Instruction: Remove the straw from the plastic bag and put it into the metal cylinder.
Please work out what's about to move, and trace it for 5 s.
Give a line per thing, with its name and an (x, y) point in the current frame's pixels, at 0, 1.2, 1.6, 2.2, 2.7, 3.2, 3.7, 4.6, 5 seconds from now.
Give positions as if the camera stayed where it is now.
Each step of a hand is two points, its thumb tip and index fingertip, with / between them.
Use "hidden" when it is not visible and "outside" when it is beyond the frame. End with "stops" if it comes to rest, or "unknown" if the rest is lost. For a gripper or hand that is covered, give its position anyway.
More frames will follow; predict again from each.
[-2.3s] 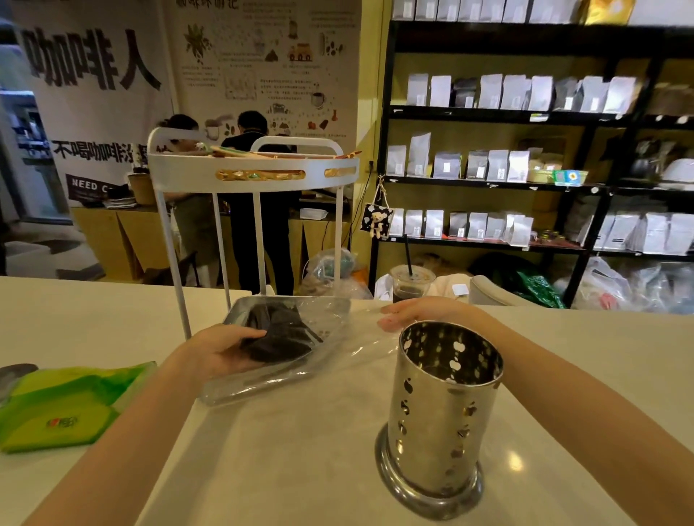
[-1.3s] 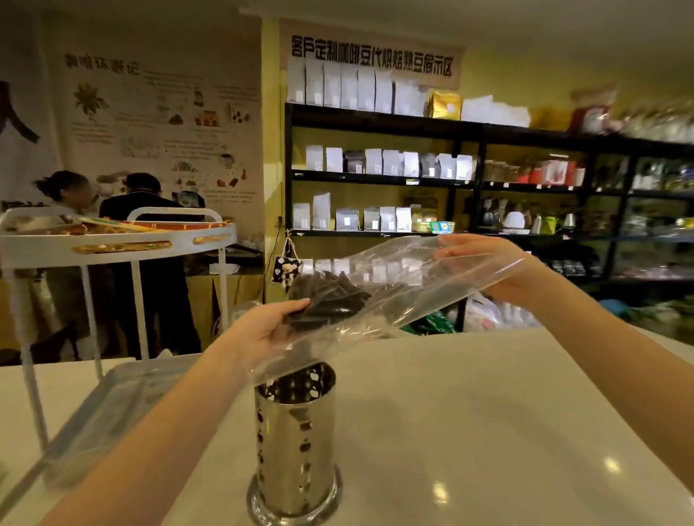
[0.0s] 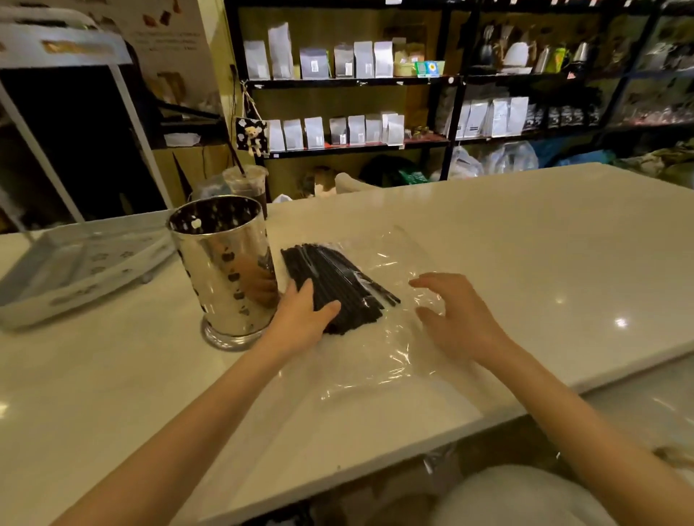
clear plastic bag: (363, 314) (367, 317) (377, 325) (392, 306) (405, 318) (409, 319) (396, 339) (413, 243) (390, 144)
bundle of black straws: (336, 285) (330, 288) (330, 288) (330, 288) (330, 288) (330, 288) (341, 291) (357, 268) (329, 163)
left hand: (338, 297)/(313, 272) (317, 351)/(343, 321) (360, 340)/(380, 318) (428, 356)/(448, 344) (450, 354)/(458, 314) (431, 326)/(435, 314) (323, 312)/(317, 295) (351, 275)/(370, 285) (295, 164)/(345, 178)
right hand: (418, 309)/(409, 281) (329, 369)/(329, 370) (356, 413)/(353, 410) (452, 358)/(440, 358) (488, 386)/(471, 367) (477, 350)/(466, 352) (434, 285)/(459, 296) (364, 101)/(365, 109) outside

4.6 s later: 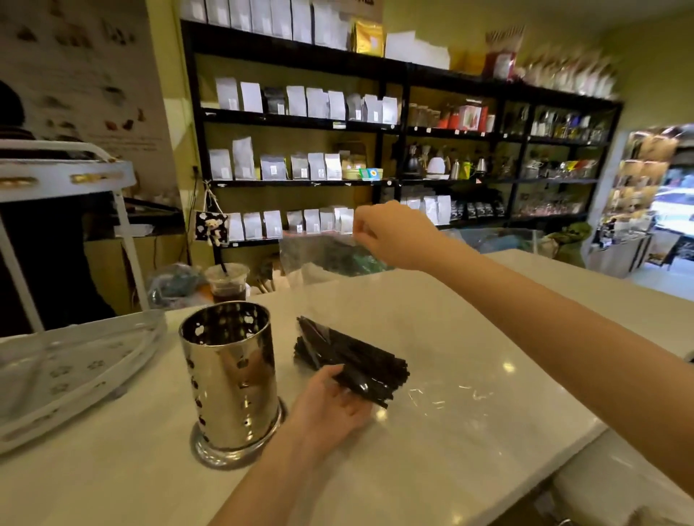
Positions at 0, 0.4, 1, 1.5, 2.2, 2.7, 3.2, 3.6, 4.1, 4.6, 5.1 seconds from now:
clear plastic bag: (407, 336) (384, 259) (272, 210) (267, 200) (261, 215) (255, 212) (263, 195) (257, 189) (255, 183) (251, 176) (282, 143)
bundle of black straws: (352, 360) (332, 272) (208, 221) (201, 184) (203, 228) (209, 262) (213, 266) (215, 270) (222, 316) (228, 313) (228, 313)
left hand: (351, 369)/(368, 377) (311, 277)/(345, 283) (215, 216)/(228, 220) (218, 195)/(216, 195) (216, 231)/(207, 213) (218, 240)/(202, 206) (205, 213)/(208, 191) (171, 191)/(194, 176) (184, 186)/(198, 182) (184, 189)/(202, 182) (220, 226)/(223, 209)
right hand: (360, 225)/(358, 229) (356, 89)/(357, 99) (311, 119)/(314, 129) (293, 153)/(290, 160) (288, 215)/(296, 210) (285, 236)/(289, 231) (284, 240)/(273, 221) (291, 234)/(272, 220) (289, 217)/(268, 203) (288, 210)/(269, 197) (312, 173)/(296, 153)

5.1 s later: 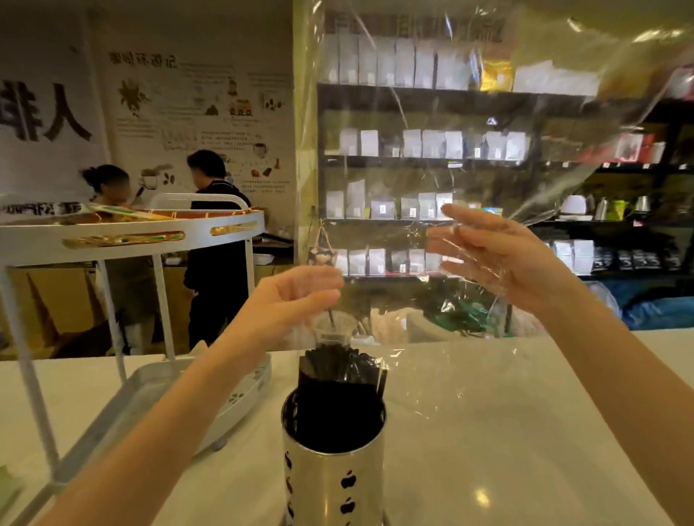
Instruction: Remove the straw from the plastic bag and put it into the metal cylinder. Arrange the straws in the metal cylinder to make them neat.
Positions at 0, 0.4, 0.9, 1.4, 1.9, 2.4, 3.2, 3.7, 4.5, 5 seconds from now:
clear plastic bag: (434, 201) (526, 138) (556, 339) (532, 523) outside outside (460, 521) stops
bundle of black straws: (339, 399) (339, 399) (339, 399) (339, 399) (339, 399) (339, 399) (345, 391) (342, 402) (339, 425) (344, 426)
left hand: (343, 293)/(347, 270) (390, 236)/(391, 221) (486, 338)/(490, 279) (463, 503)/(448, 455) outside/(434, 493) (495, 490)/(482, 432) (344, 394)/(354, 371) (350, 410)/(365, 381) (321, 438)/(333, 399) (323, 432)/(340, 387)
right hand: (461, 233)/(443, 208) (528, 177)/(510, 167) (584, 308)/(595, 316) (553, 434)/(573, 423) (562, 454)/(561, 465) (503, 420)/(486, 409) (339, 393)/(331, 377) (342, 413)/(315, 393) (308, 432)/(313, 400) (310, 374)/(310, 354)

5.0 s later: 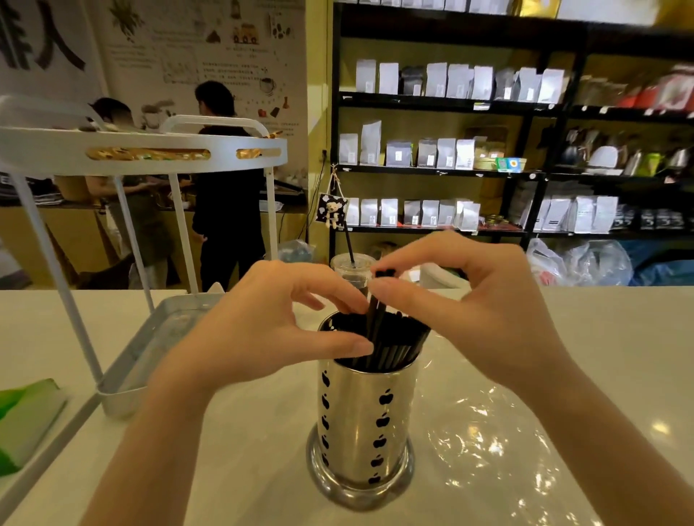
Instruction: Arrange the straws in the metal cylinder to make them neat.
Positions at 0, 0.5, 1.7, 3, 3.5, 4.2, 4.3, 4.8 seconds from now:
bundle of black straws: (390, 345) (381, 341) (381, 341) (383, 340) (388, 348) (372, 342) stops
few black straws: (376, 309) (427, 181) (376, 301) hidden hidden hidden hidden hidden
single black straw: hidden hidden hidden hidden (457, 232) (335, 216) (348, 228) hidden
left hand: (377, 345)/(388, 307) (380, 307)/(401, 282) (387, 280)/(403, 262) (422, 363)/(430, 323) (427, 325)/(451, 301) (309, 133)/(296, 93) (334, 157)/(329, 121) (404, 297)/(408, 309)
right hand: (364, 289)/(365, 267) (495, 16)/outside (396, 259)/(370, 302) (416, 336)/(405, 316) (475, 149)/(483, 150) (387, 299)/(382, 303) (390, 292)/(376, 309) (420, 345)/(404, 307)

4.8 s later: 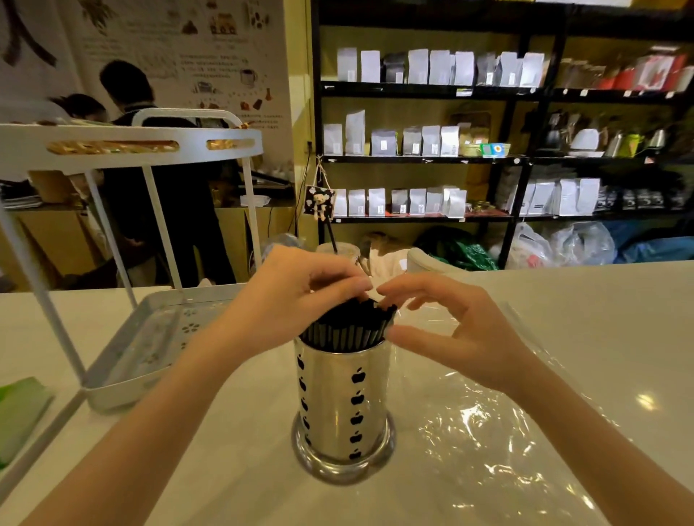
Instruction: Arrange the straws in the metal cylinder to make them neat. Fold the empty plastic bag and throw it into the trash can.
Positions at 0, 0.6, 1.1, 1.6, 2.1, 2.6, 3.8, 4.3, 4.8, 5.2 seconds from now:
clear plastic bag: (483, 418) (483, 418) (483, 418) (483, 418) (483, 418) (483, 418) (506, 437) (516, 436) (546, 419) (575, 406)
bundle of black straws: (347, 328) (346, 327) (341, 325) (341, 325) (344, 329) (335, 320) (343, 327) stops
single black straw: hidden (384, 310) (439, 153) (293, 224) hidden hidden hidden hidden hidden hidden
left hand: (371, 279)/(377, 290) (362, 265)/(387, 290) (354, 246)/(373, 222) (257, 157)/(247, 110) (343, 286)/(360, 280) (337, 346)/(339, 274) (457, 384)/(434, 347) (456, 383)/(423, 338) (471, 356)/(426, 327) (484, 290)/(475, 265)
right hand: (387, 324)/(372, 289) (387, 301)/(373, 280) (535, 69)/(532, 48) (364, 289)/(349, 300) (374, 345)/(344, 321) (338, 336)/(315, 288) (551, 377)/(554, 359) (562, 386)/(577, 368) (659, 373)/(679, 338) outside

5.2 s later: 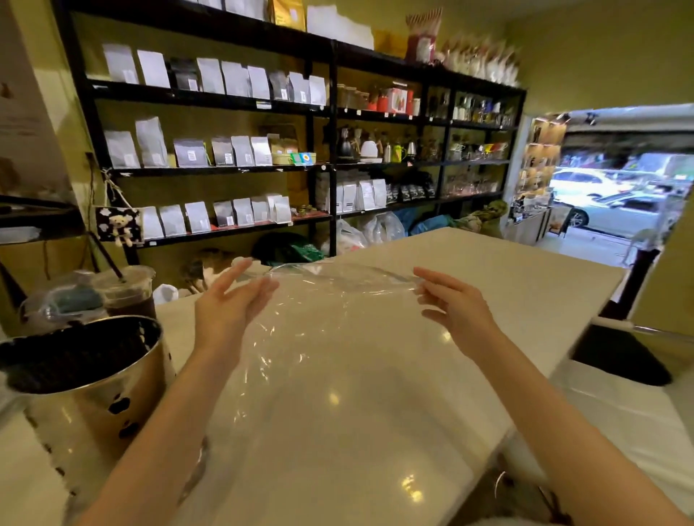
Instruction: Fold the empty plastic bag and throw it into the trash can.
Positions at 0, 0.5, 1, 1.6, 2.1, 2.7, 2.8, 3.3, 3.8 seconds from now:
clear plastic bag: (347, 352) (365, 353) (371, 324) (373, 346) (343, 511) hidden hidden outside outside
left hand: (262, 279)/(254, 258) (276, 277)/(272, 268) (302, 268)/(275, 218) (315, 311)/(282, 274) (259, 437)/(261, 379) unknown
right hand: (425, 285)/(412, 269) (429, 287)/(429, 273) (386, 276)/(381, 271) (428, 302)/(422, 289) (423, 433)/(394, 368) outside outside outside outside

